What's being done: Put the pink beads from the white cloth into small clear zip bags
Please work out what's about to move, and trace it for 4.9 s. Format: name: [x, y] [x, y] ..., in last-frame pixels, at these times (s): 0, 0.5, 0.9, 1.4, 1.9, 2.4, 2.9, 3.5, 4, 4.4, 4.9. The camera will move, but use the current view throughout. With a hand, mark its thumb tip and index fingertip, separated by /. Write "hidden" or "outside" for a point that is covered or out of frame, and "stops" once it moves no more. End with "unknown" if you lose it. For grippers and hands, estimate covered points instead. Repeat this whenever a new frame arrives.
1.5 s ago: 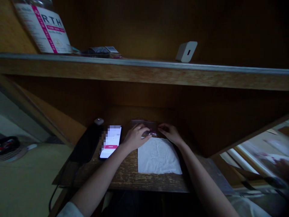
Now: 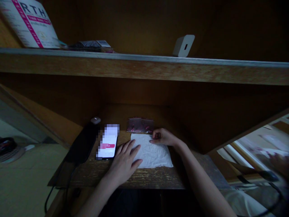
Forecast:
small clear zip bag: [135, 125] [135, 125] [135, 125] [142, 127] [144, 128] [144, 128] [143, 132] stops
pink beads: hidden hidden hidden [138, 131] [142, 138] [142, 137] hidden hidden hidden hidden hidden
left hand: [141, 161]/[141, 147] [140, 160]/[141, 147] [140, 161]/[141, 147] [140, 138]/[133, 125] [136, 127]/[137, 129] [141, 129]/[133, 124] [148, 132]/[147, 132] [146, 132]/[147, 133] [144, 133]/[146, 134] [143, 134]/[145, 135] [143, 131]/[144, 132]
right hand: [151, 142]/[154, 141] [142, 132]/[138, 127] [140, 128]/[138, 128] [148, 121]/[145, 123] [155, 128]/[153, 131] [152, 129]/[151, 132] [146, 137]/[150, 139] [146, 135]/[146, 138] [149, 134]/[148, 138] [149, 134]/[150, 137] [152, 134]/[149, 133]

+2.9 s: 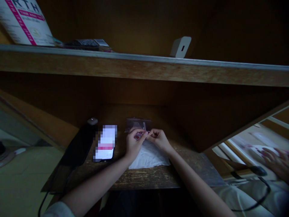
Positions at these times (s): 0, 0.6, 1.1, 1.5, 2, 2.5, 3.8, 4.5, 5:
small clear zip bag: [142, 133] [141, 132] [140, 131] [140, 131] [141, 131] [142, 131] [148, 132] [145, 133] [137, 131]
left hand: [146, 132]/[146, 133] [144, 132]/[146, 133] [143, 133]/[144, 134] [142, 134]/[144, 135] [142, 131]/[142, 132] [144, 132]/[142, 126] [144, 134]/[146, 134] [142, 136]/[143, 138] [136, 136]/[138, 139]
right hand: [145, 137]/[149, 139] [145, 135]/[144, 138] [147, 134]/[147, 138] [147, 134]/[148, 137] [151, 134]/[147, 133] [147, 129]/[147, 130] [153, 128]/[149, 129] [150, 128]/[149, 133] [146, 131]/[150, 139]

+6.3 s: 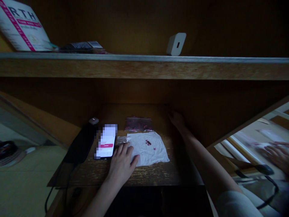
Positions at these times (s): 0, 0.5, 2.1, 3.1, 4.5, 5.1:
small clear zip bag: [132, 124] [132, 124] [133, 125] [133, 134] [135, 125] [134, 126]
left hand: [137, 155]/[134, 150] [135, 152]/[130, 144] [133, 130]/[134, 126] [127, 131]/[129, 132] [131, 120]/[129, 123] [139, 128]/[131, 117]

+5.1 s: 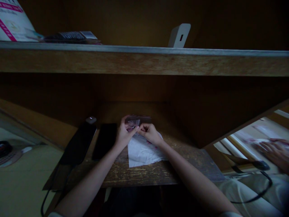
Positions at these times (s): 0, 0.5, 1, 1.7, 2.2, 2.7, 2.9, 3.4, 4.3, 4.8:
small clear zip bag: [133, 125] [133, 126] [134, 123] [137, 122] [141, 121] [142, 121] [142, 119] [140, 122] [123, 139] [120, 147]
left hand: [138, 127]/[130, 116] [133, 127]/[129, 116] [132, 122]/[125, 114] [129, 119]/[127, 115] [138, 130]/[135, 120] [138, 130]/[140, 125] [138, 131]/[142, 125] [138, 131]/[138, 123] [125, 146]/[125, 138] [124, 163]/[123, 152]
right hand: [136, 130]/[142, 134] [139, 127]/[141, 132] [143, 123]/[141, 123] [144, 119]/[142, 122] [147, 120]/[143, 119] [149, 118]/[146, 120] [150, 118]/[145, 119] [148, 119]/[149, 123] [152, 119]/[153, 128] [145, 125]/[146, 133]

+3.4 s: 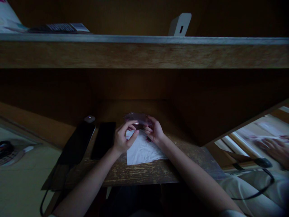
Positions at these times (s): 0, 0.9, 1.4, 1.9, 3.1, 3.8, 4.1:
small clear zip bag: [139, 120] [121, 138] [119, 146] [123, 144] [119, 148] stops
left hand: [137, 130]/[137, 122] [124, 145]/[124, 137] [123, 162]/[122, 151] [123, 150]/[128, 140] [108, 158]/[112, 145] [108, 160]/[113, 151] [113, 155]/[111, 141]
right hand: [147, 117]/[148, 121] [151, 117]/[153, 126] [144, 123]/[145, 132] [143, 124]/[142, 131] [126, 158]/[121, 149] [124, 158]/[120, 150] [125, 156]/[119, 150]

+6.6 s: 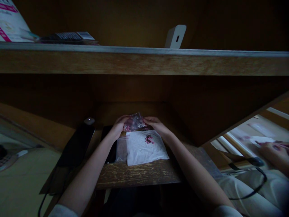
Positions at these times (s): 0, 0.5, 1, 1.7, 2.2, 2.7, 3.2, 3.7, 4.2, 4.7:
small clear zip bag: [134, 122] [135, 122] [134, 123] [134, 123] [133, 122] [135, 122] [139, 121] [140, 120] [144, 122] [144, 122]
left hand: [131, 118]/[132, 118] [134, 120]/[129, 115] [137, 123]/[131, 114] [136, 124]/[133, 115] [133, 124]/[130, 117] [133, 120]/[127, 113] [133, 118]/[128, 112] [132, 117]/[128, 111] [138, 124]/[137, 119] [137, 124]/[138, 121]
right hand: [143, 120]/[142, 124] [141, 122]/[143, 125] [138, 125]/[140, 128] [137, 126]/[140, 129] [139, 126]/[139, 131] [142, 121]/[140, 121] [144, 117]/[143, 119] [145, 116]/[142, 118] [147, 116]/[143, 116] [147, 117]/[145, 118]

